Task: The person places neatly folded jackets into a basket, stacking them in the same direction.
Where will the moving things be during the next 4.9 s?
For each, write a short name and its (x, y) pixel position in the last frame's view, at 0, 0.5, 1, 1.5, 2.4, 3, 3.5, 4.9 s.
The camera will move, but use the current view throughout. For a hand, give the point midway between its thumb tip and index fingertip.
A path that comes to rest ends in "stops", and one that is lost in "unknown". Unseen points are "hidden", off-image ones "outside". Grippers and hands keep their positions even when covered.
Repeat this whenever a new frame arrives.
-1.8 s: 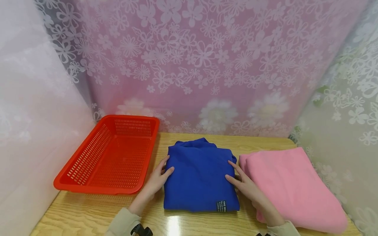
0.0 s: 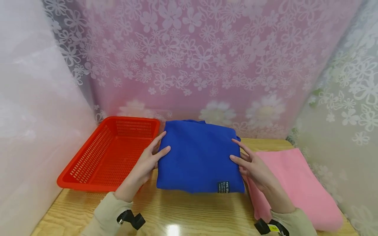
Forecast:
folded blue jacket: (200, 157) (166, 142) (127, 139) (109, 150) (114, 158) (119, 157) stops
left hand: (172, 140) (139, 125) (99, 120) (88, 132) (101, 146) (110, 159) (113, 152) (230, 154)
right hand: (235, 147) (206, 133) (165, 132) (148, 145) (147, 153) (143, 158) (149, 156) (274, 156)

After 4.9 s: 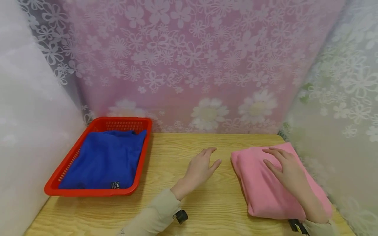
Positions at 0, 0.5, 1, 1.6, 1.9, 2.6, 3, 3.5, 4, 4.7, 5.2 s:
folded pink jacket: (278, 182) (278, 182) (276, 182) (262, 180) (254, 178) (235, 175) (222, 173) (207, 171) (194, 171) (191, 170) (191, 170)
left hand: (223, 154) (244, 168) (250, 171) (238, 169) (231, 166) (213, 162) (201, 160) (186, 159) (174, 160) (169, 160) (170, 162)
right hand: (267, 156) (299, 167) (296, 171) (282, 169) (274, 168) (256, 165) (243, 162) (229, 161) (216, 159) (213, 159) (217, 162)

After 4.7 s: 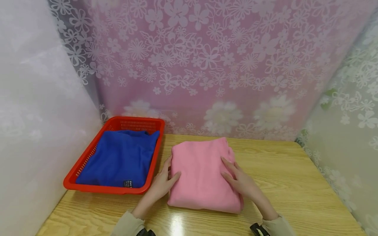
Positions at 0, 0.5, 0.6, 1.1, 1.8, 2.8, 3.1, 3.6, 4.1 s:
folded pink jacket: (203, 174) (203, 175) (203, 175) (203, 174) (203, 175) (214, 164) (201, 155) (154, 138) (116, 145)
left hand: (181, 162) (181, 164) (181, 165) (181, 165) (181, 164) (186, 150) (174, 141) (127, 122) (90, 126)
right hand: (225, 164) (230, 168) (229, 168) (232, 167) (232, 167) (244, 154) (232, 145) (187, 131) (148, 139)

